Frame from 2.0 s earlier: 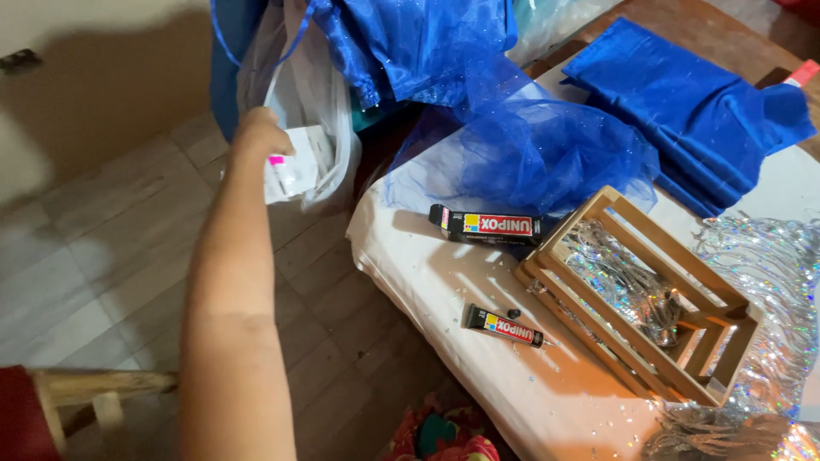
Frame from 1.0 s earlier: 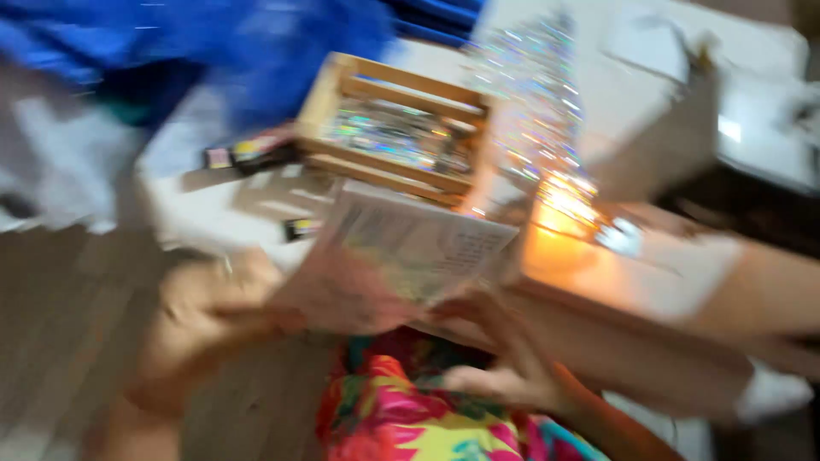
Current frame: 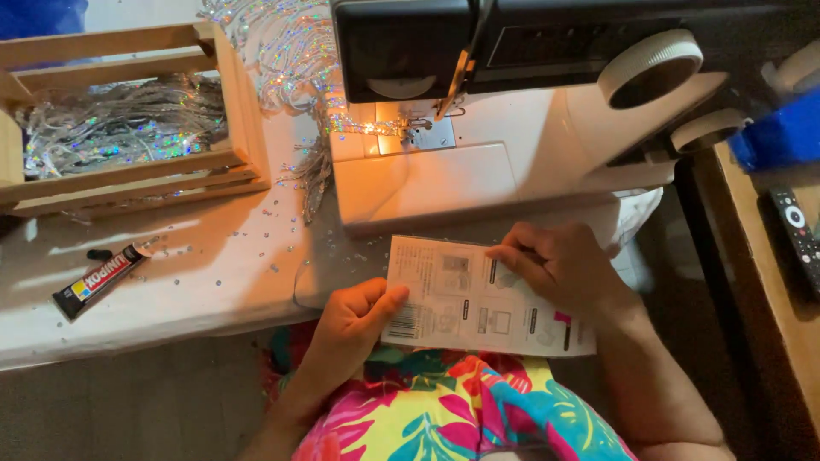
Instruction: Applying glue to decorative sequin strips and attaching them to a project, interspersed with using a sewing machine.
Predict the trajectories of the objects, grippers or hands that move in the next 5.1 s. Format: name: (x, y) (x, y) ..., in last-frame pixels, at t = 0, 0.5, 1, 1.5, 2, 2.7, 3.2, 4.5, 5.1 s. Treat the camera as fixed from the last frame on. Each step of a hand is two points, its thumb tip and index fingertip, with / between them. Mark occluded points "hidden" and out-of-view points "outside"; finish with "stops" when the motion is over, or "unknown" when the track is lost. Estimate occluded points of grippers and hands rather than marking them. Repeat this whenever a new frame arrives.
white printed packaging card: (487, 297) (467, 276) (479, 222) (450, 202) (446, 189) (449, 187) (448, 187) (449, 179) (449, 176)
left hand: (404, 296)/(413, 307) (366, 254)/(352, 298) (340, 223)/(326, 235) (407, 278)/(398, 292) (411, 270)/(410, 284) (405, 200)/(402, 180) (403, 191)/(401, 176) (392, 187)/(399, 173) (398, 193)/(399, 182)
right hand: (496, 253)/(505, 265) (504, 227)/(504, 219) (488, 167)/(505, 174) (464, 156)/(483, 168) (442, 194)/(436, 177) (433, 217)/(434, 212) (422, 212)/(426, 210) (409, 226)/(419, 231) (419, 235)/(421, 230)

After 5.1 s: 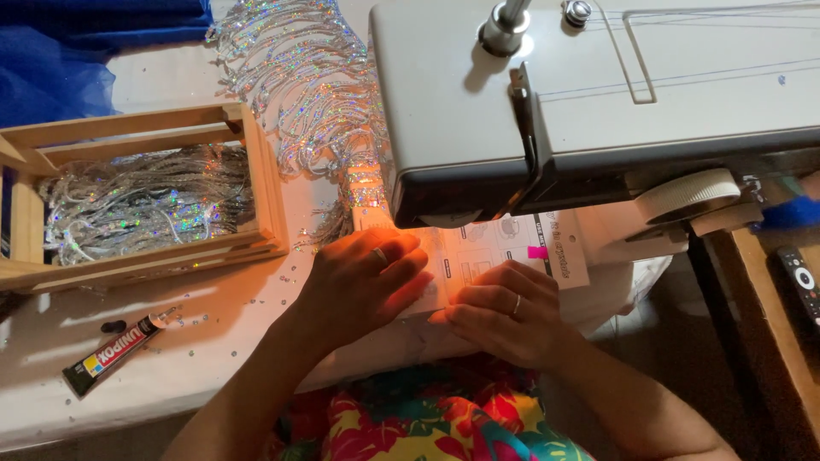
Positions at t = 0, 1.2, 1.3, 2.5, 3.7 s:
left hand: (421, 272)/(423, 262) (428, 260)/(425, 252) (426, 257)/(425, 249) (437, 261)/(427, 237) (444, 268)/(435, 233)
right hand: (445, 321)/(448, 318) (440, 321)/(447, 329) (440, 321)/(447, 330) (459, 242)/(470, 238) (525, 211)/(526, 233)

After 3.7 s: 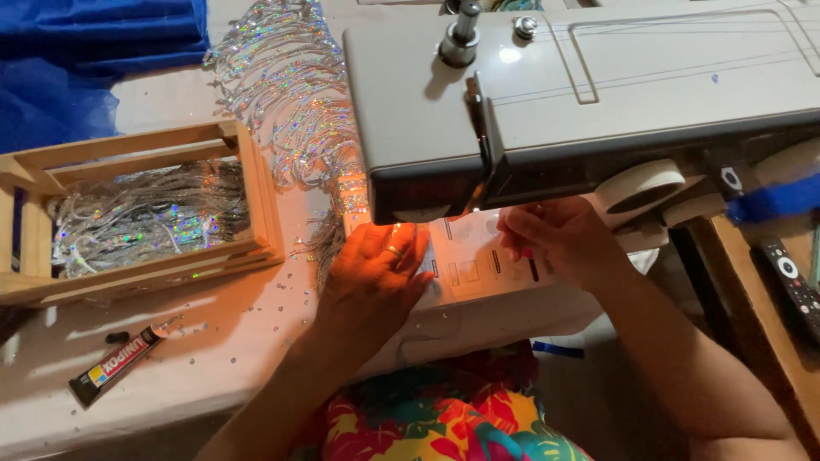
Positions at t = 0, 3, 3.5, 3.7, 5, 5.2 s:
left hand: (433, 271)/(423, 239) (433, 271)/(429, 237) (435, 263)/(427, 239) (376, 234)/(366, 241) (425, 257)/(415, 242) (428, 257)/(416, 234)
right hand: (508, 215)/(511, 236) (517, 288)/(507, 282) (442, 252)/(420, 235) (432, 249)/(426, 238) (434, 249)/(436, 242) (435, 249)/(438, 242)

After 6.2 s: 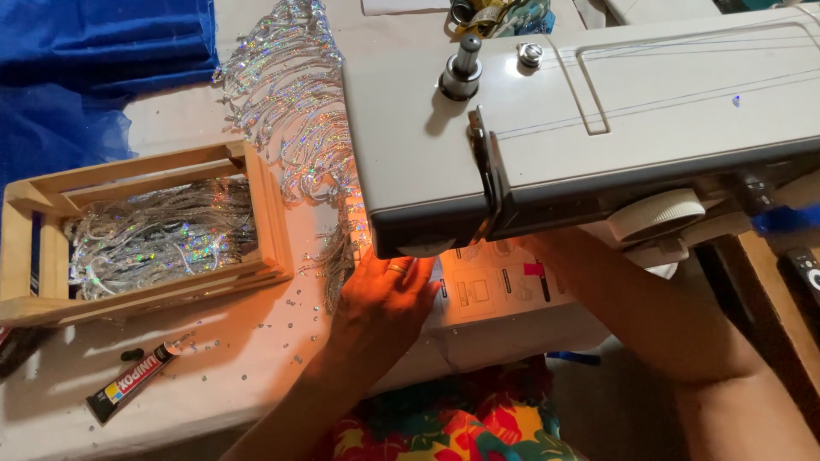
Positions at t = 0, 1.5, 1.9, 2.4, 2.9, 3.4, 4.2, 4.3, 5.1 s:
left hand: (435, 276)/(424, 271) (454, 324)/(430, 269) (453, 328)/(431, 268) (460, 338)/(429, 268) (457, 344)/(431, 272) stops
right hand: (501, 230)/(503, 247) (434, 255)/(431, 264) (431, 251)/(456, 253) (466, 241)/(457, 247) (444, 245)/(484, 250) (446, 250)/(438, 235) (450, 258)/(436, 238) (450, 266)/(429, 238) (456, 224)/(452, 244)

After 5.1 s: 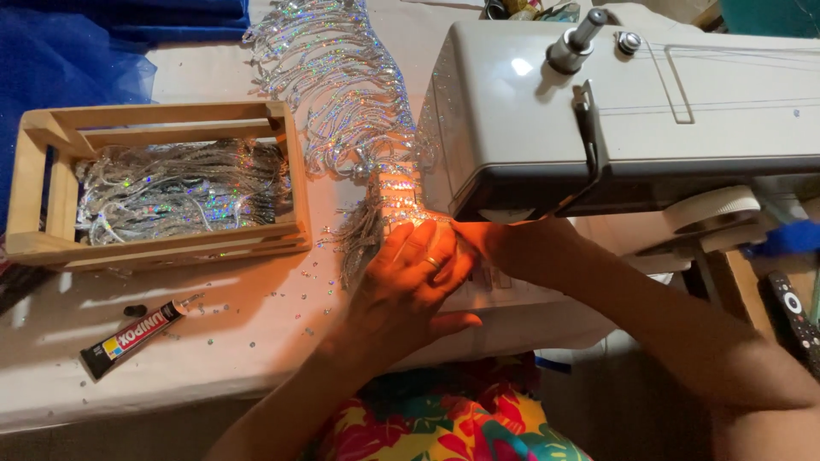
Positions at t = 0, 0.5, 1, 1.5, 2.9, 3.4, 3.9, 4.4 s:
black Unipox glue tube: (131, 338) (131, 338) (131, 338) (131, 338) (131, 338) (137, 335) (420, 400) (558, 252)
left hand: (484, 323)/(466, 255) (484, 322)/(462, 259) (482, 326)/(466, 255) (484, 331)/(471, 260) (278, 367)/(268, 370) (135, 360)/(121, 329) (432, 433)/(444, 423) (488, 339)/(487, 320)
right hand: (490, 209)/(482, 229) (453, 228)/(482, 222) (525, 264)/(522, 259) (596, 335)/(589, 330) (502, 385)/(480, 371) (511, 442)/(496, 432) (452, 439)/(451, 418) (590, 271)/(584, 246)

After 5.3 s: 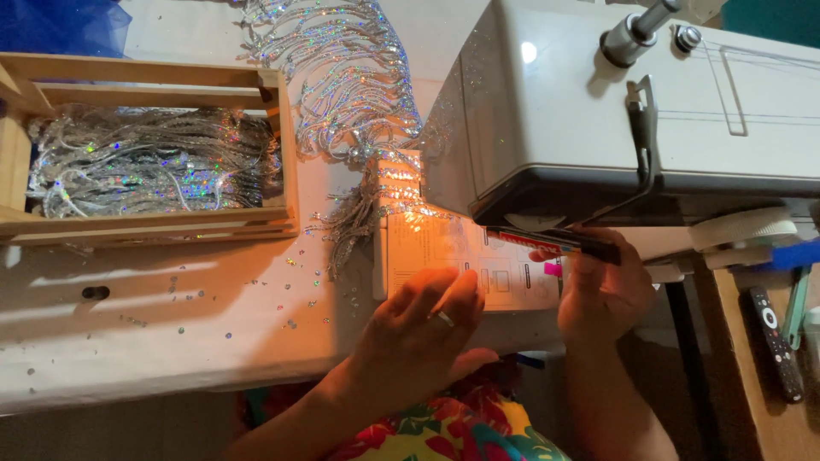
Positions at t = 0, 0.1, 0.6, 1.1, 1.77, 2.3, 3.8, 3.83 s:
black Unipox glue tube: (551, 242) (557, 246) (524, 244) (545, 247) (525, 243) (514, 237) (514, 247) (515, 245)
left hand: (494, 349)/(477, 292) (494, 330)/(468, 273) (494, 310)/(470, 246) (507, 321)/(473, 244) (499, 330)/(472, 256) (499, 335)/(473, 254) (469, 302)/(481, 291) (469, 305)/(481, 294)
right hand: (581, 251)/(577, 232) (590, 257)/(584, 238) (552, 257)/(554, 235) (575, 258)/(574, 237) (550, 253)/(553, 235) (537, 244)/(535, 235) (540, 253)/(538, 235) (540, 253)/(539, 235)

